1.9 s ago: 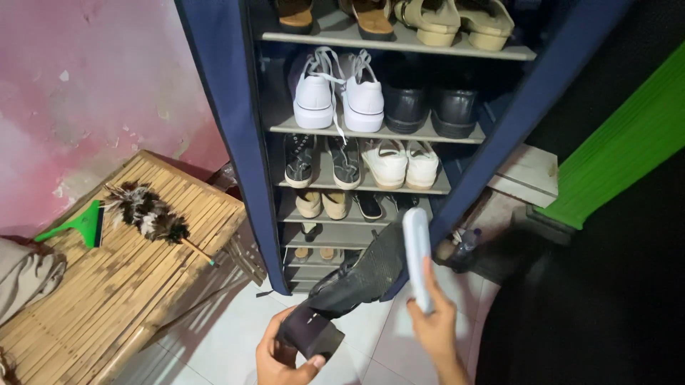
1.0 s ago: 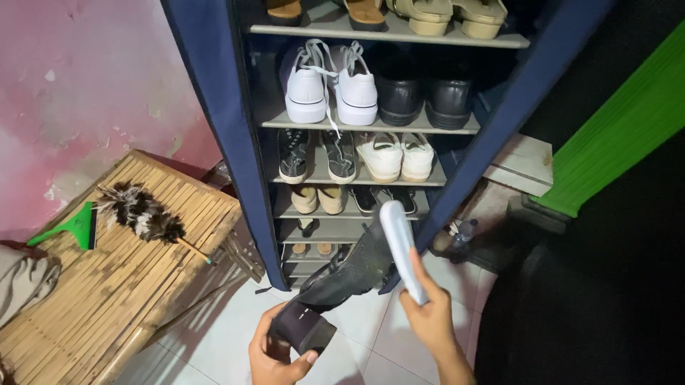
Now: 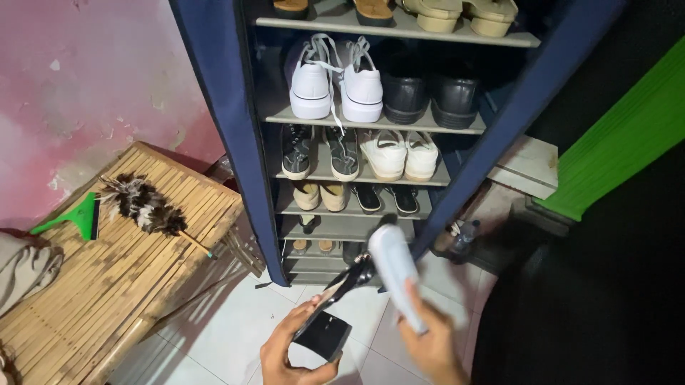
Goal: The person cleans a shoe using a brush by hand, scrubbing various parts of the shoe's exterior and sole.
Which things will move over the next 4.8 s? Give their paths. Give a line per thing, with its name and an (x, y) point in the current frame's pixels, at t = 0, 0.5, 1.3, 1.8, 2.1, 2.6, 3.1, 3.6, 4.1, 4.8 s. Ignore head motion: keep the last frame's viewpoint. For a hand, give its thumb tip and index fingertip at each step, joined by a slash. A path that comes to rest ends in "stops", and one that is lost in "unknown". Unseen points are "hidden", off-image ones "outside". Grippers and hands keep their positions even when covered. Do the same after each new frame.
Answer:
black strappy heeled sandal: (339, 295) (337, 295) (348, 300) (344, 308) (356, 303) (358, 302) (354, 307) (363, 306) (373, 311) (346, 274)
white shoe brush: (397, 275) (383, 289) (419, 255) (463, 247) (449, 248) (446, 260) (438, 258) (471, 255) (472, 256) (354, 319)
left hand: (336, 348)/(311, 306) (331, 348)/(310, 308) (325, 362)/(318, 334) (304, 372)/(291, 318) (291, 345)/(295, 308) (312, 339)/(304, 310) (296, 329)/(301, 316) (288, 331)/(299, 308) (312, 351)/(310, 315) (298, 330)/(293, 305)
right hand: (405, 316)/(408, 282) (396, 327)/(395, 289) (422, 296)/(429, 257) (437, 280)/(444, 257) (423, 281)/(430, 259) (429, 280)/(430, 263) (432, 280)/(426, 270) (434, 275)/(450, 267) (439, 273)/(455, 265) (383, 345)/(376, 315)

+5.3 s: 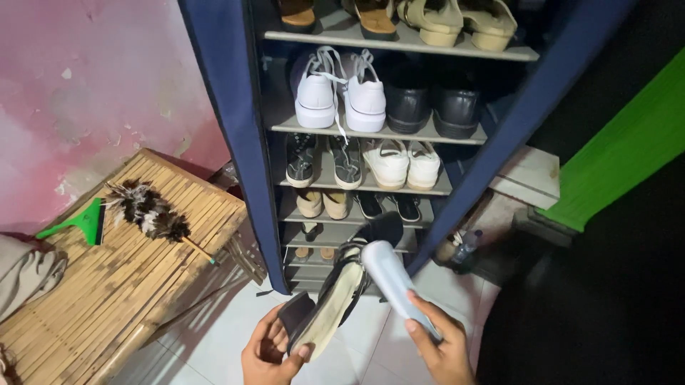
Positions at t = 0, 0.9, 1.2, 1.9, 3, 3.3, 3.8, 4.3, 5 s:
black strappy heeled sandal: (342, 284) (349, 292) (350, 286) (324, 277) (336, 292) (338, 290) (340, 289) (332, 307) (343, 308)
white shoe brush: (396, 286) (421, 279) (397, 272) (387, 283) (407, 268) (400, 275) (364, 321) (368, 310) (400, 273)
left hand: (305, 344)/(287, 305) (300, 346)/(288, 310) (304, 343)/(294, 310) (282, 342)/(265, 310) (294, 352)/(278, 315) (296, 351)/(280, 314) (312, 356)/(284, 308) (312, 362)/(284, 311) (312, 361)/(289, 313)
right hand: (410, 326)/(408, 299) (425, 312)/(431, 285) (402, 307)/(405, 282) (395, 314)/(396, 286) (413, 297)/(419, 273) (407, 305)/(411, 280) (390, 353)/(389, 325) (389, 341)/(384, 312) (404, 300)/(410, 276)

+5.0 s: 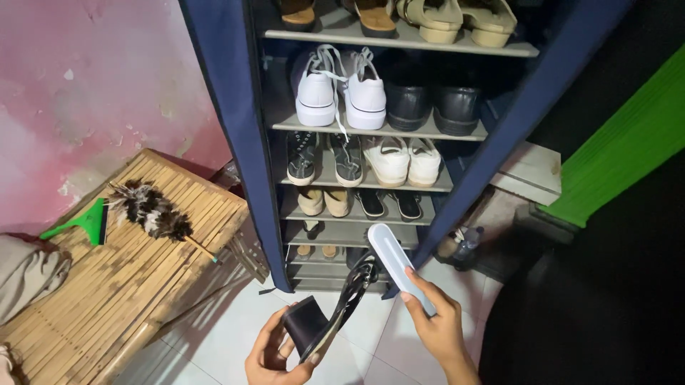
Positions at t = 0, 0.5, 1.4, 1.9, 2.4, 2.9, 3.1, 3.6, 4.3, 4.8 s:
black strappy heeled sandal: (342, 304) (327, 289) (323, 297) (320, 291) (317, 291) (324, 303) (318, 308) (339, 307) (373, 309) (344, 324)
white shoe brush: (399, 267) (353, 337) (359, 303) (366, 320) (362, 334) (358, 331) (368, 337) (414, 263) (439, 254) (380, 272)
left hand: (312, 357)/(288, 310) (317, 348)/(283, 306) (322, 349)/(297, 307) (313, 354)/(288, 314) (311, 346)/(281, 304) (324, 347)/(283, 299) (323, 345)/(281, 299) (283, 319)/(274, 304) (342, 362)/(334, 319) (312, 310)/(308, 315)
right hand: (404, 295)/(409, 270) (386, 357)/(374, 330) (376, 336)/(368, 308) (392, 350)/(382, 321) (388, 363)/(377, 336) (383, 364)/(369, 331) (393, 365)/(377, 335) (406, 297)/(421, 275) (408, 275)/(428, 260) (375, 310)/(385, 287)

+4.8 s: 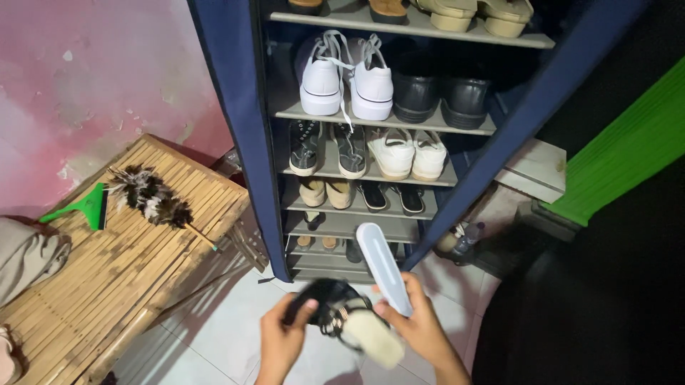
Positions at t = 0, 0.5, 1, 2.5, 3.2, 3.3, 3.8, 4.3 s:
black strappy heeled sandal: (345, 319) (338, 286) (340, 295) (331, 279) (327, 281) stops
white shoe brush: (383, 268) (435, 256) (447, 256) (388, 267) (373, 286) (407, 252) (369, 280) (375, 280)
left hand: (313, 304)/(309, 308) (297, 318)/(288, 294) (293, 329)/(294, 311) (287, 326)/(284, 308) stops
right hand: (377, 307)/(387, 284) (410, 277)/(428, 259) (416, 282)/(435, 264) (395, 295)/(398, 273) (388, 308)/(389, 285) (405, 288)/(409, 264) (383, 307)/(386, 284) (390, 304)/(390, 282)

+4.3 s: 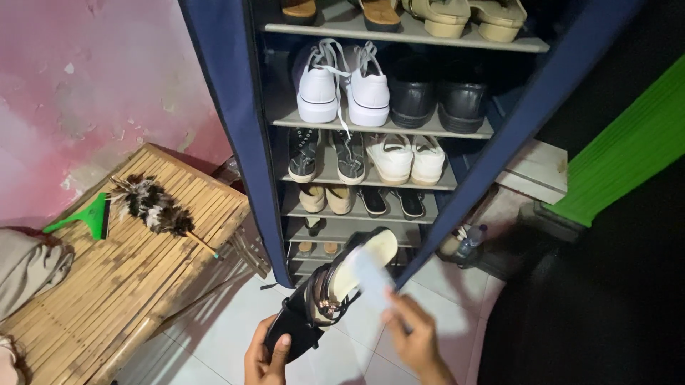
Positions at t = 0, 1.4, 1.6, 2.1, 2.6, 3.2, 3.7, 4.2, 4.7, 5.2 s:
black strappy heeled sandal: (326, 292) (326, 288) (323, 289) (328, 291) (332, 286) (329, 283) (339, 280) (352, 275) (363, 278) (370, 280)
white shoe brush: (376, 286) (374, 291) (373, 290) (404, 299) (381, 296) (383, 298) (386, 303) (413, 298) (402, 305) (430, 287)
left hand: (287, 332)/(285, 315) (273, 329)/(276, 316) (266, 333)/(269, 319) (269, 330)/(269, 320) (286, 329)/(284, 310) (285, 327)/(283, 305) (297, 320)/(295, 298) (304, 312)/(304, 291) (318, 311)/(316, 289) (326, 312)/(324, 292)
right hand: (391, 310)/(390, 288) (382, 322)/(386, 294) (390, 319)/(394, 293) (410, 325)/(423, 302) (388, 328)/(391, 299) (391, 326)/(392, 296) (398, 329)/(400, 300) (422, 353)/(429, 301) (423, 343)/(418, 313) (431, 335)/(431, 297)

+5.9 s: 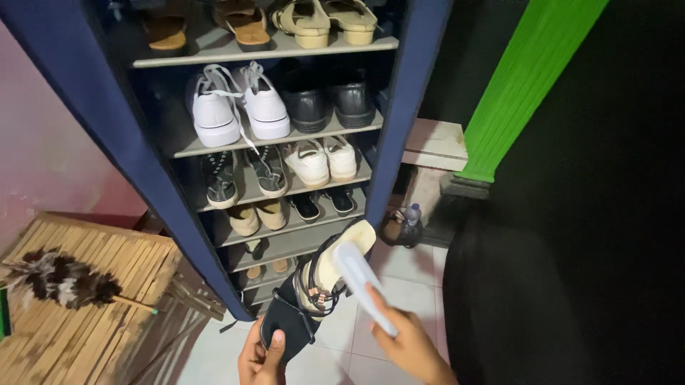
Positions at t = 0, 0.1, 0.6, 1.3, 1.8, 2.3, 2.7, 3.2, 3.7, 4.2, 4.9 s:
black strappy heeled sandal: (316, 287) (315, 286) (293, 290) (276, 301) (261, 290) (260, 298) (257, 297) (266, 303) (263, 310) (266, 310) (251, 293)
white shoe brush: (364, 287) (370, 280) (327, 307) (319, 305) (305, 309) (307, 312) (306, 311) (296, 309) (320, 269) (321, 273) (294, 334)
left hand: (282, 332)/(276, 312) (280, 333)/(274, 313) (259, 343)/(253, 322) (246, 356)/(241, 334) (223, 356)/(219, 334) (222, 360)/(217, 341) (222, 362)/(214, 345) (229, 365)/(221, 349) (229, 365)/(223, 349) (233, 362)/(228, 345) (219, 358)/(216, 337)
right hand: (372, 330)/(368, 287) (374, 326)/(372, 281) (348, 340)/(336, 296) (337, 340)/(323, 300) (327, 343)/(308, 308) (336, 335)/(314, 308) (335, 329)/(318, 301) (331, 329)/(315, 300) (334, 301)/(325, 267) (332, 308)/(323, 274) (321, 357)/(292, 327)

